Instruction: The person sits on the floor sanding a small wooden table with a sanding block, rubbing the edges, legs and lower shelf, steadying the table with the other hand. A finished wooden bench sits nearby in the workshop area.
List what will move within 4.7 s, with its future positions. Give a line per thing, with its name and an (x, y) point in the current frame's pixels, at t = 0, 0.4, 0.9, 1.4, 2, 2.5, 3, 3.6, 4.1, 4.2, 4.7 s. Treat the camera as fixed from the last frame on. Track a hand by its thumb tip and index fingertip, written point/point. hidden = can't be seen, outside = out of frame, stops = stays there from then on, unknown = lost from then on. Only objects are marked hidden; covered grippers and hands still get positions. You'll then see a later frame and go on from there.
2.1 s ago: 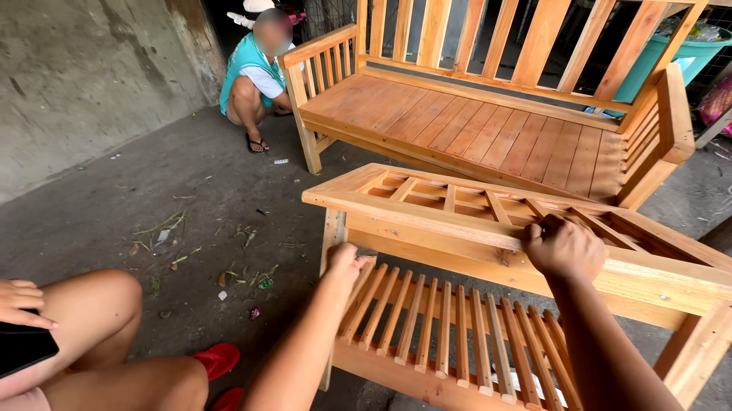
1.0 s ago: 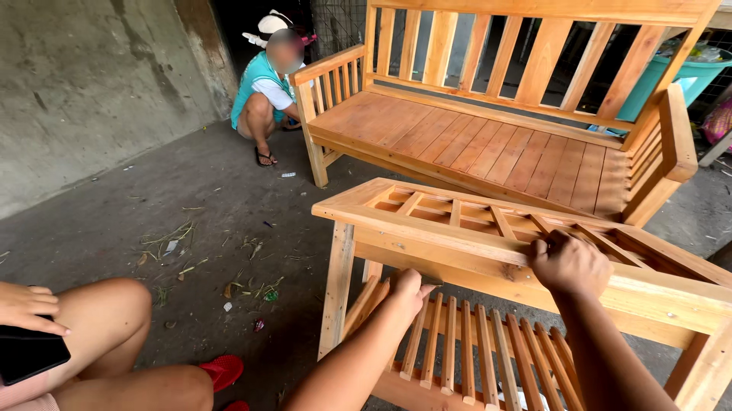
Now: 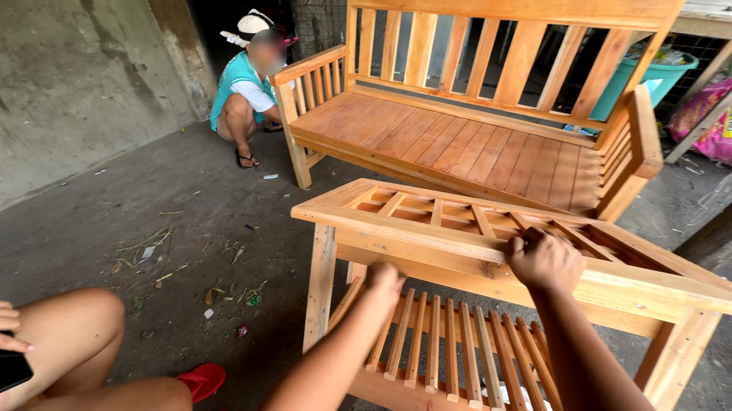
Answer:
dark gray sandpaper piece: (400, 281) (394, 279) (374, 278) (354, 276) hidden hidden (503, 333) (510, 264) (561, 245) (565, 294) (463, 319)
left hand: (382, 257)/(386, 250) (371, 258)/(375, 250) (455, 275)/(456, 271) (351, 258)/(359, 251) (361, 264)/(367, 256) (331, 266)/(337, 265) (489, 315)/(491, 312) (508, 248)/(516, 238) (463, 265)/(460, 244) (466, 269)/(466, 246) (470, 272)/(470, 251)
right hand: (519, 237)/(527, 240) (520, 242)/(526, 244) (527, 245)/(534, 247) (519, 247)/(527, 248) (525, 253)/(531, 256) (527, 254)/(536, 257) (527, 254)/(537, 256) (506, 260)/(525, 265) (565, 249)/(552, 244) (582, 295)/(571, 288) (482, 308)/(475, 297)

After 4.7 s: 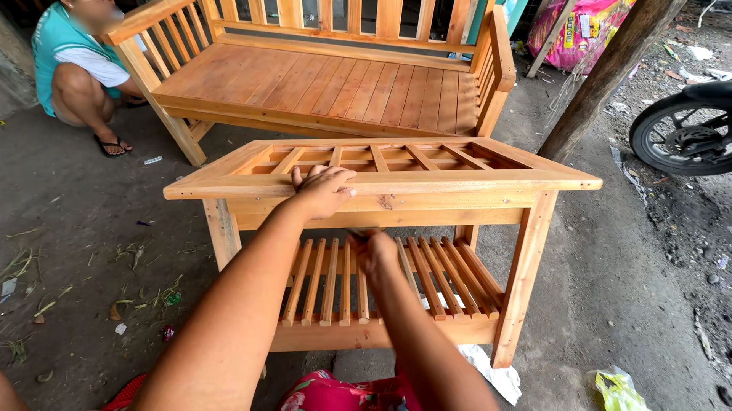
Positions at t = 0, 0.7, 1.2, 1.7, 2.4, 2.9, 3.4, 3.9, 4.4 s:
dark gray sandpaper piece: (359, 234) (416, 218) (496, 232) (451, 233) (387, 235) (369, 232) (438, 234) (506, 237) (434, 242)
left hand: (353, 191)/(352, 175) (354, 190)/(354, 172) (353, 194)/(355, 174) (349, 194)/(351, 174) (352, 195)/(354, 176) (367, 193)/(355, 168) (369, 204)/(336, 172) stops
right hand: (372, 221)/(366, 215) (426, 194)/(422, 193) (504, 221)/(499, 215) (423, 207)/(419, 212) (402, 212)/(396, 208) (378, 214)/(377, 209) (442, 220)/(441, 214) (513, 223)/(512, 217) (434, 255)/(430, 236)

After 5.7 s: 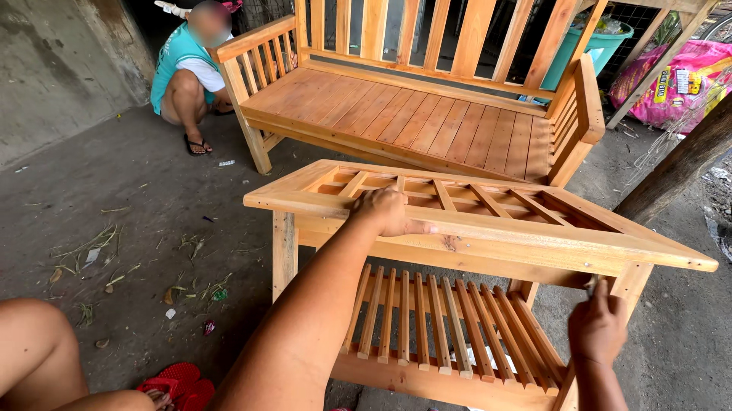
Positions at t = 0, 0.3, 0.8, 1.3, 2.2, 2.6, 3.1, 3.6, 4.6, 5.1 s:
dark gray sandpaper piece: (596, 284) (578, 284) (524, 274) (558, 300) (525, 284) (416, 265) (411, 264) hidden hidden (582, 261)
left hand: (434, 236)/(400, 205) (429, 239)/(398, 202) (429, 238)/(394, 204) (426, 237)/(393, 203) (418, 230)/(393, 198) (420, 229)/(392, 199) (420, 229)/(393, 200) (428, 231)/(398, 201) (457, 238)/(450, 210) (511, 246)/(499, 215)
right hand: (583, 300)/(590, 279) (569, 296)/(581, 277) (523, 291)/(535, 269) (545, 294)/(556, 297) (533, 270)/(529, 268) (430, 250)/(426, 246) (428, 244)/(426, 241) (482, 249)/(481, 245) (598, 301)/(594, 292) (576, 270)/(595, 261)

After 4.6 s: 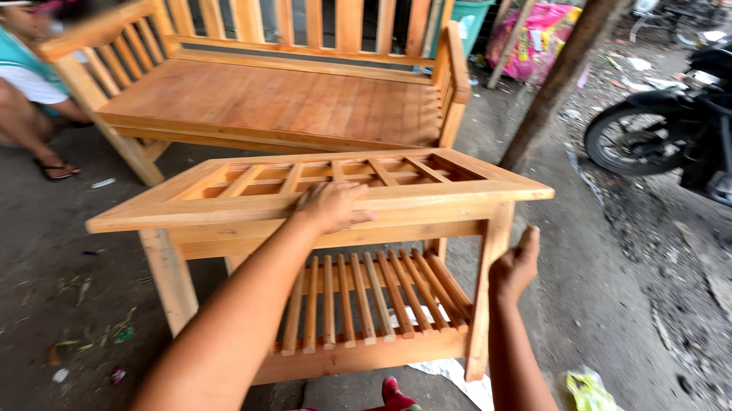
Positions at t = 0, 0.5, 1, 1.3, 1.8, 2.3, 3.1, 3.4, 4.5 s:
dark gray sandpaper piece: hidden (491, 211) (482, 223) (480, 212) (477, 209) (482, 208) (484, 226) (487, 266) (494, 241)
left hand: (376, 217)/(365, 188) (428, 212)/(412, 184) (424, 209)/(408, 184) (421, 209)/(406, 183) (414, 209)/(401, 184) (412, 206)/(400, 179) (415, 207)/(401, 183) (416, 207)/(401, 184) (423, 209)/(407, 191)
right hand: (509, 244)/(504, 237) (487, 220)/(500, 209) (475, 221)/(486, 213) (479, 212)/(481, 205) (471, 212)/(474, 206) (478, 215)/(481, 210) (480, 218)/(479, 215) (488, 253)/(494, 248) (485, 244)/(497, 235)

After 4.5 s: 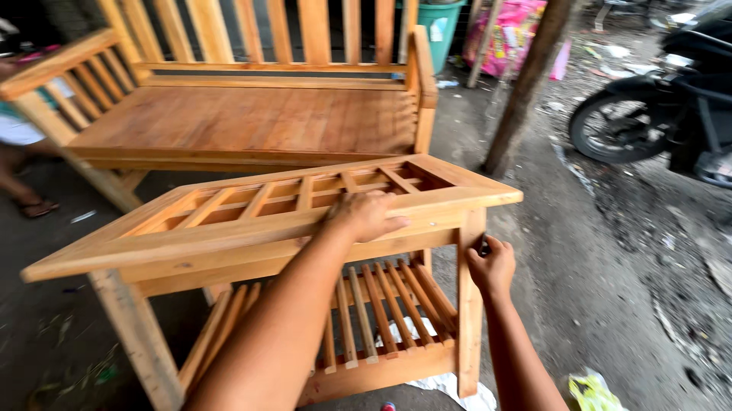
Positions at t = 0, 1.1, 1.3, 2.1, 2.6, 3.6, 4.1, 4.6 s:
left hand: (408, 223)/(390, 206) (412, 225)/(394, 200) (408, 223)/(389, 205) (403, 226)/(388, 198) (400, 223)/(385, 197) (398, 228)/(383, 199) (390, 228)/(376, 195) (381, 223)/(367, 189)
right hand: (474, 251)/(486, 241) (475, 218)/(479, 206) (473, 263)/(484, 249) (464, 220)/(471, 207) (463, 232)/(473, 226) (469, 325)/(478, 319) (468, 353)/(480, 339) (460, 365)/(474, 353)

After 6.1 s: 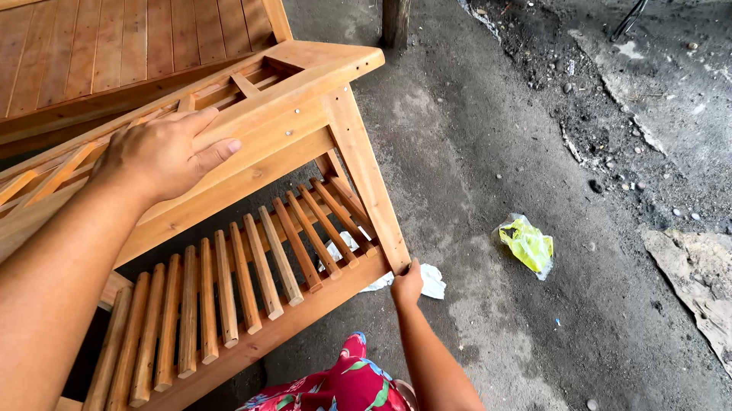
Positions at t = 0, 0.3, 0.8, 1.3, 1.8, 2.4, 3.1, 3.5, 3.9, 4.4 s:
dark gray sandpaper piece: hidden hidden (414, 276) (389, 208) (353, 107) (352, 110) (366, 122) (365, 119) (365, 127) (363, 114)
left hand: (237, 144)/(211, 107) (234, 144)/(207, 108) (236, 147)/(209, 108) (246, 145)/(218, 109) (263, 145)/(233, 110) (273, 144)/(243, 109) (277, 143)/(249, 110) stops
right hand: (400, 261)/(412, 248) (404, 265)/(415, 249) (403, 275)/(405, 270) (398, 249)/(403, 236) (350, 106)/(358, 92) (354, 106)/(360, 85) (357, 134)/(360, 114) (352, 127)/(349, 111) (357, 139)/(352, 126) (357, 122)/(357, 115)

